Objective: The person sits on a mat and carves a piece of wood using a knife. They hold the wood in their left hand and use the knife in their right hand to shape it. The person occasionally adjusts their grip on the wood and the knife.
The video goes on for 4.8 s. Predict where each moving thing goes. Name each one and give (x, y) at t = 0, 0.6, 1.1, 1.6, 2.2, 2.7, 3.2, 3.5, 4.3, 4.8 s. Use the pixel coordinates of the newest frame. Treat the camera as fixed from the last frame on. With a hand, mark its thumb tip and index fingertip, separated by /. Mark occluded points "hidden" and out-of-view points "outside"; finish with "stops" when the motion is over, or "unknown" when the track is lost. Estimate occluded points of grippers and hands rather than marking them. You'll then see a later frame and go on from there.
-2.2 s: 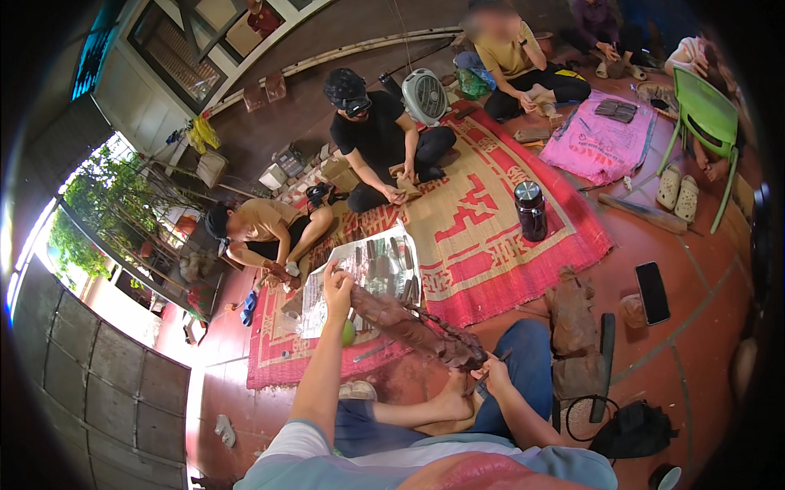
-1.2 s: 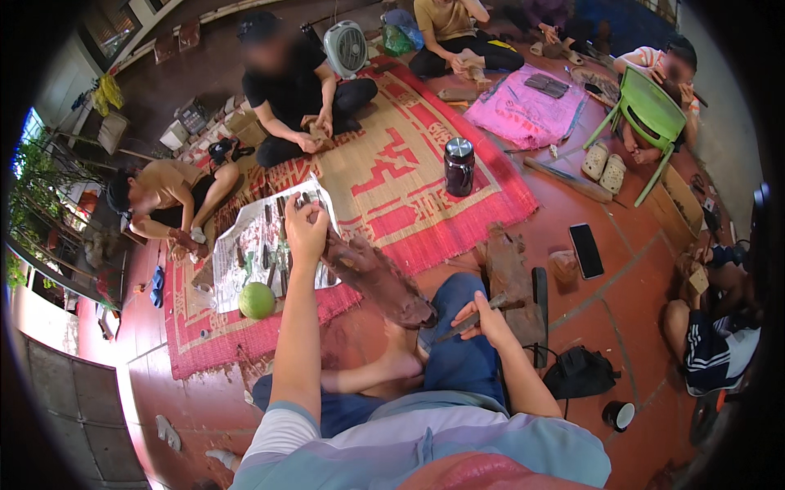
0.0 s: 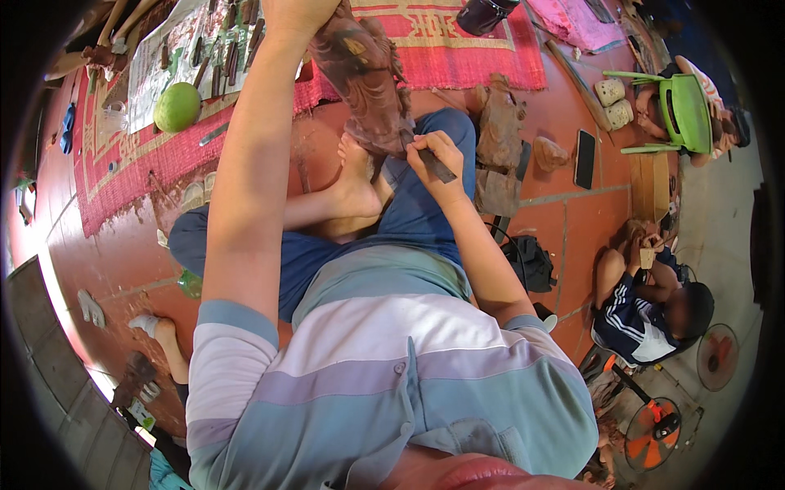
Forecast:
flat metal carving knife: (430, 160) (436, 164) (427, 163) (430, 180) (432, 169) (432, 157) (440, 179) (436, 181) (433, 163) (438, 183)
right hand: (411, 147)/(420, 145) (417, 151)/(427, 152) (410, 146)/(419, 145) (415, 163)/(419, 168) (410, 154)/(416, 151) (410, 142)/(419, 144) (417, 163)/(422, 159) (415, 162)/(420, 161) (412, 151)/(416, 143) (417, 167)/(421, 164)

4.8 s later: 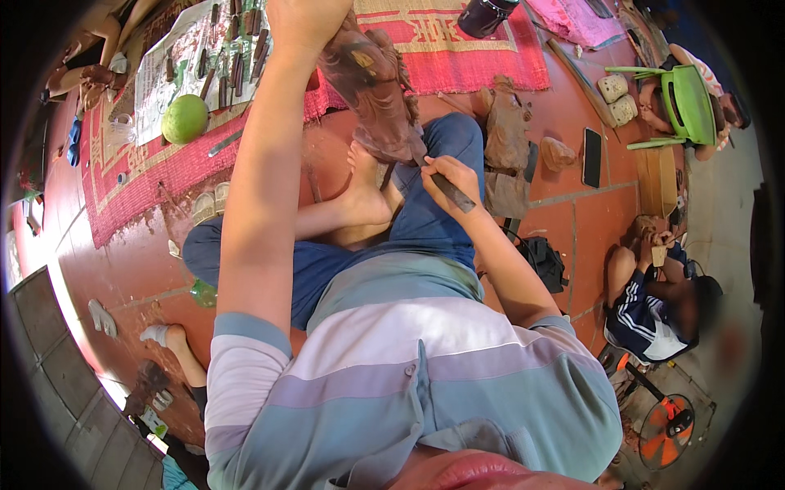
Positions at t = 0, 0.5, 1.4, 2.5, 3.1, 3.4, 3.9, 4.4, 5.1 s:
flat metal carving knife: (448, 187) (447, 167) (485, 170) (456, 163) (452, 166) (457, 173) (444, 189) (448, 180) (447, 171)
right hand: (426, 173)/(430, 169) (422, 157)/(429, 156) (445, 157)/(451, 161) (430, 153)/(436, 154) (425, 154)/(430, 153) (430, 161)/(436, 160) (422, 170)/(427, 164) (424, 165)/(429, 163) (421, 157)/(427, 155)

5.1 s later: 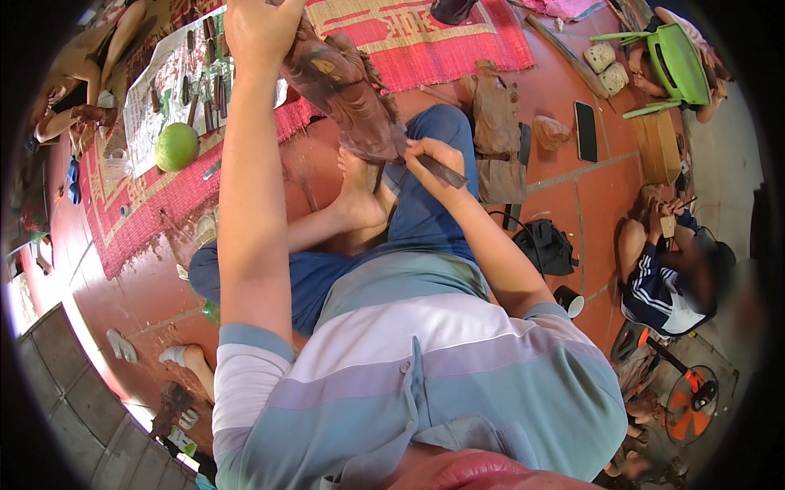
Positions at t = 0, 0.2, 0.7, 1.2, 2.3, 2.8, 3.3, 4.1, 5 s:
flat metal carving knife: (437, 167) (443, 179) (439, 165) (450, 167) (444, 170) (442, 151) (444, 174) (439, 151) (449, 171)
left hand: outside outside outside outside outside outside outside outside/(277, 1) outside
right hand: (409, 157)/(415, 153) (414, 167)/(418, 165) (411, 157)/(418, 160) (417, 156)/(425, 160) (421, 160)/(425, 159) (415, 142)/(421, 143) (416, 161)/(421, 162) (416, 144)/(421, 147) (417, 156)/(423, 156)

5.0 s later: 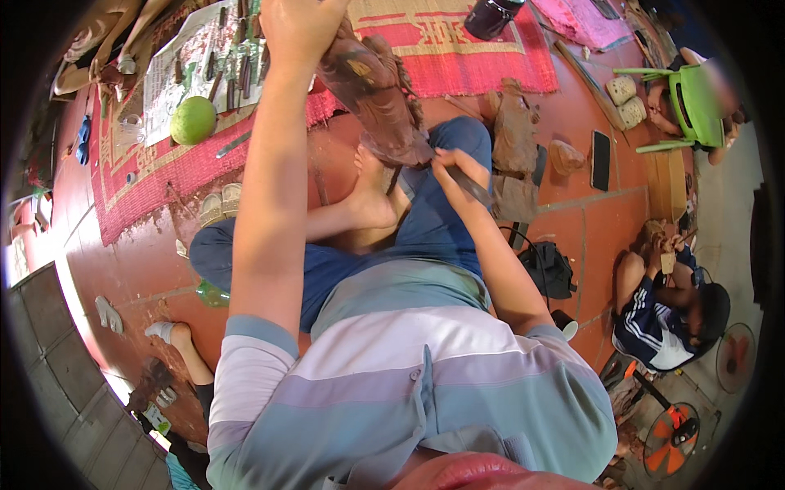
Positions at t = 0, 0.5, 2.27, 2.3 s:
dark brown carved wooden statue: (372, 93) (367, 98) (396, 78) (398, 80)
flat metal carving knife: (465, 181) (460, 192) (489, 164) (486, 164)
right hand: (435, 162)/(441, 163) (435, 174)/(440, 172) (466, 146)/(466, 144) (466, 147)/(465, 145)

